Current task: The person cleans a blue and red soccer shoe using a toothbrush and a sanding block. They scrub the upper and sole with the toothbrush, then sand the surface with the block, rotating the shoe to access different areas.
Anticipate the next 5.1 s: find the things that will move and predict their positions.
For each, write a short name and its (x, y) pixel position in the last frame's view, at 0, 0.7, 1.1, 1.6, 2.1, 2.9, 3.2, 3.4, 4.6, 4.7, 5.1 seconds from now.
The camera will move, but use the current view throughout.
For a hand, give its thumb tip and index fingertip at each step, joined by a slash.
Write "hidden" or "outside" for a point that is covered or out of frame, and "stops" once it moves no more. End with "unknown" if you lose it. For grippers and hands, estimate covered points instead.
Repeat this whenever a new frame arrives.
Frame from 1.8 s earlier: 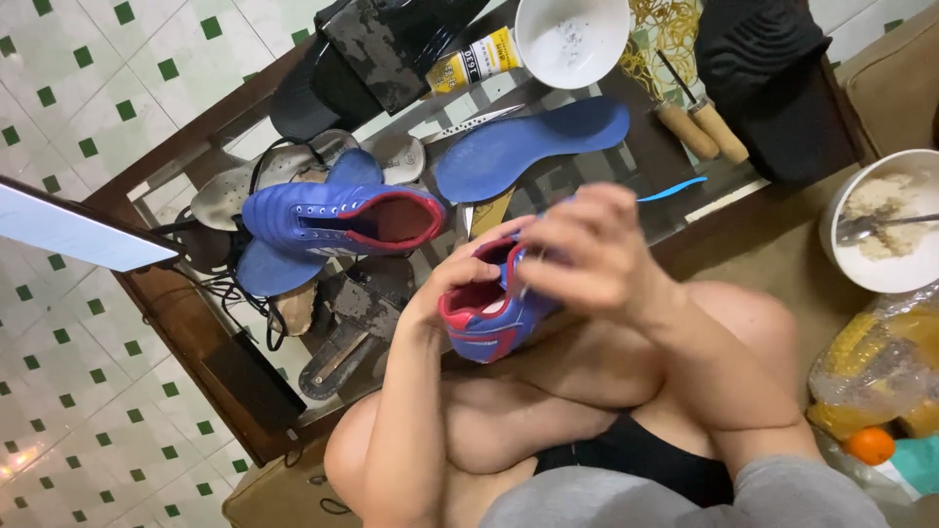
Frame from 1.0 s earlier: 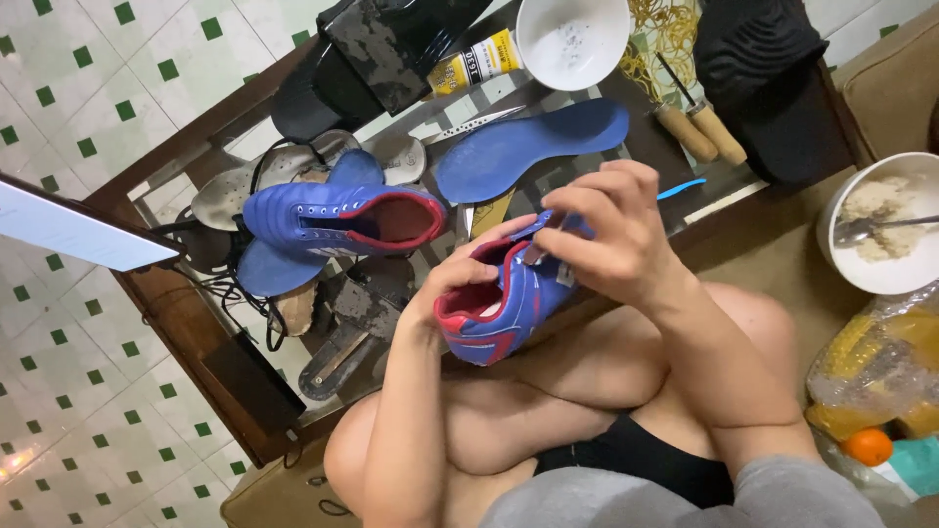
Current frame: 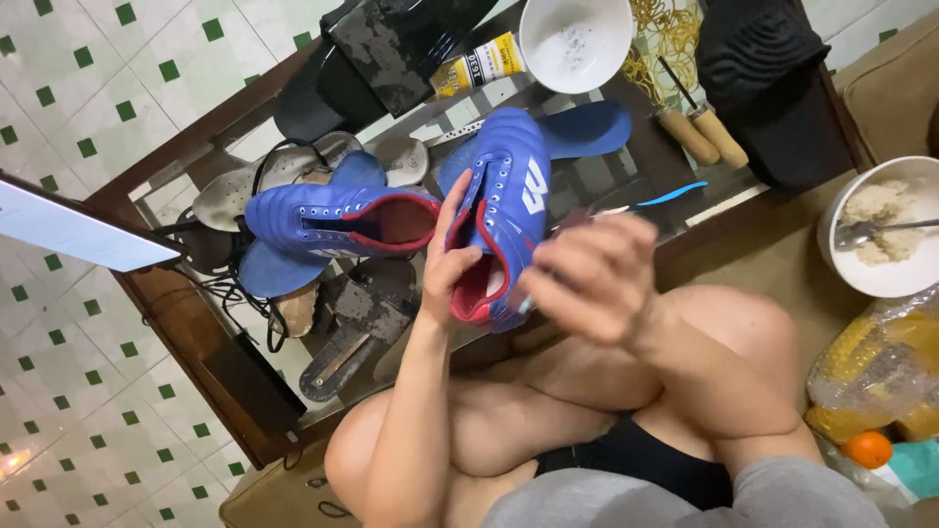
blue and red soccer shoe: (499, 217) (499, 213) (495, 210) (492, 210) (488, 208) (503, 232) (510, 244) (507, 240) (511, 241) stops
small reddish-brown sanding block: (555, 252) (558, 240) (557, 237) (548, 261) (538, 266) (560, 238) (594, 180) (575, 221) (567, 228) (575, 180) (609, 158)
left hand: (479, 259)/(469, 170) (478, 259)/(463, 165) (478, 261)/(460, 165) (471, 256)/(454, 168) (462, 255)/(448, 166) (460, 263)/(478, 172) (462, 272)/(493, 183) (462, 276)/(494, 182) (477, 283)/(502, 187) (477, 291)/(505, 191) (470, 282)/(495, 186)
right hand: (527, 275)/(525, 283) (541, 228)/(541, 239) (544, 223)/(541, 231) (525, 297)/(520, 305) (514, 294)/(517, 306) (539, 260)/(537, 280) (575, 185)/(578, 192) (546, 242)/(547, 253) (546, 225)/(549, 245) (562, 201)/(556, 216) (608, 147)/(600, 161)

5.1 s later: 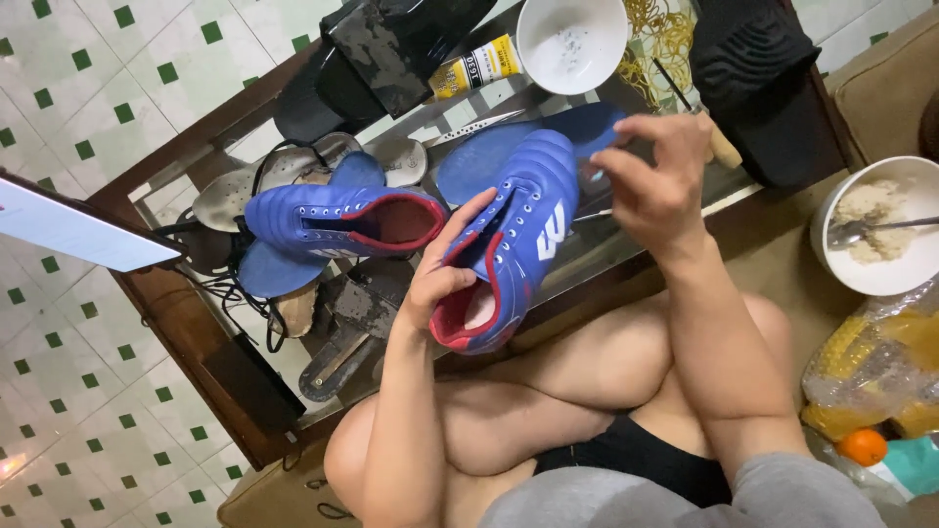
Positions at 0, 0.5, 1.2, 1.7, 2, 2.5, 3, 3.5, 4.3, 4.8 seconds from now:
small reddish-brown sanding block: (605, 158) (587, 175) (567, 219) (579, 205) (575, 221) (573, 227) (568, 218) (575, 197) (563, 223) (565, 223)
right hand: (604, 148)/(596, 162) (580, 182)/(574, 180) (541, 239)/(540, 249) (547, 224)/(545, 229) (549, 248)/(547, 253) (543, 247)/(544, 260) (538, 244)/(543, 252) (548, 218)/(548, 226) (539, 247)/(533, 255) (541, 236)/(539, 243)

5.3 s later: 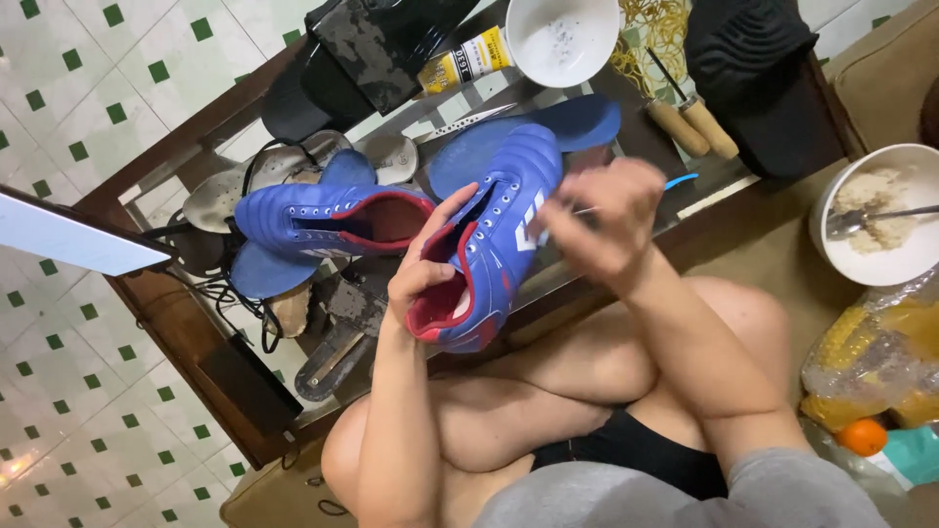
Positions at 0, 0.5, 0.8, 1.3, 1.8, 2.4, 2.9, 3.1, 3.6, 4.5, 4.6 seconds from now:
blue and red soccer shoe: (493, 239) (498, 231) (498, 232) (487, 235) (482, 231) (484, 230) (498, 240) (502, 243) (504, 245) (512, 267) (512, 275)
small reddish-brown sanding block: (569, 185) (586, 169) (571, 200) (578, 184) (581, 195) (585, 190) (568, 216) (593, 173) (601, 148) (559, 213) (555, 221)
left hand: (447, 275)/(477, 182) (452, 273)/(475, 178) (453, 279)/(477, 184) (443, 275)/(467, 176) (429, 273)/(461, 172) (442, 267)/(470, 177) (454, 282)/(491, 186) (457, 283)/(490, 193) (462, 287)/(492, 194) (479, 227)/(476, 200) (474, 231)/(500, 212)
right hand: (542, 201)/(537, 209) (577, 159)/(569, 170) (535, 220)/(545, 220) (555, 196)/(552, 202) (582, 186)/(560, 190) (560, 206)/(554, 211) (551, 230)/(543, 240) (579, 168)/(564, 186) (590, 146)/(583, 161) (546, 224)/(543, 226) (538, 235)/(538, 240)

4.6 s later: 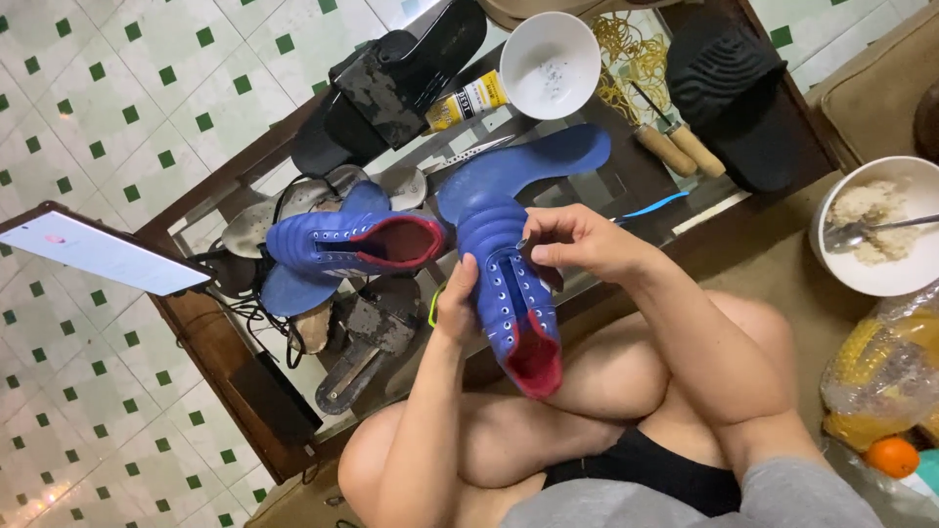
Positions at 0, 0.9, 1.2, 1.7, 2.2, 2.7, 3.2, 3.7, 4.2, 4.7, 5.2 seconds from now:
blue and red soccer shoe: (508, 293) (510, 287) (509, 284) (507, 289) (509, 287) (504, 279) (506, 276) (508, 276) (508, 269) (513, 254) (496, 250)
small reddish-brown sanding block: (546, 242) (546, 234) (534, 250) (543, 227) (548, 211) (542, 222) (540, 218) (548, 199) (548, 186) (558, 186) (544, 182)
left hand: (472, 252)/(499, 235) (536, 293)/(512, 221) (537, 295)/(526, 233) (530, 303)/(527, 236) (528, 304)/(517, 226) (540, 286)/(500, 212) (537, 274)/(497, 214) (540, 281)/(502, 219) (533, 265)/(496, 222) (507, 246)/(474, 248) (263, 297)/(203, 291)
right hand: (531, 255)/(531, 259) (533, 227)/(534, 227) (537, 255)/(517, 256) (542, 208)/(535, 221) (546, 199)/(541, 207) (520, 248)/(520, 253) (522, 236)/(514, 251) (546, 193)/(540, 204) (565, 176)/(553, 184) (574, 192)/(557, 182) (551, 189)/(541, 181)

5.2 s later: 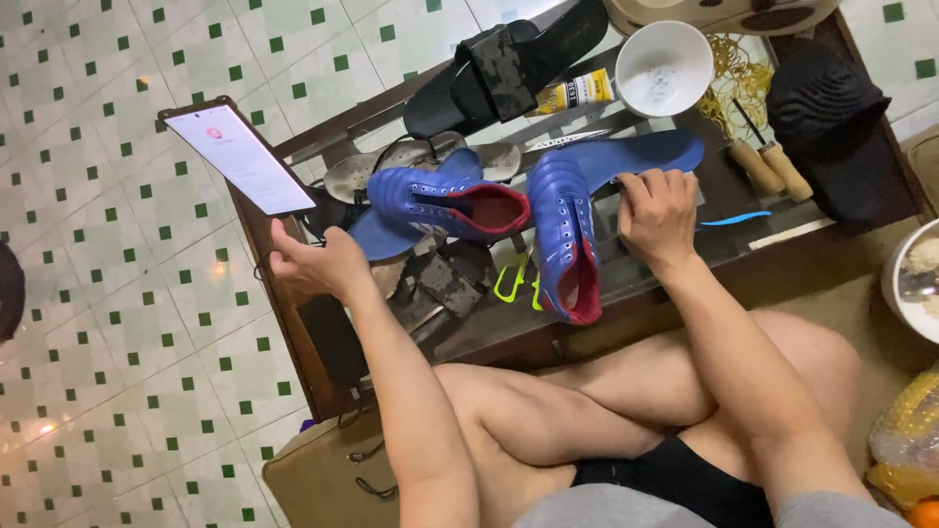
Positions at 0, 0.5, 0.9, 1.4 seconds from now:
left hand: (331, 240)/(280, 222) (333, 224)/(291, 211) (335, 225)/(286, 209) (269, 214)/(226, 204)

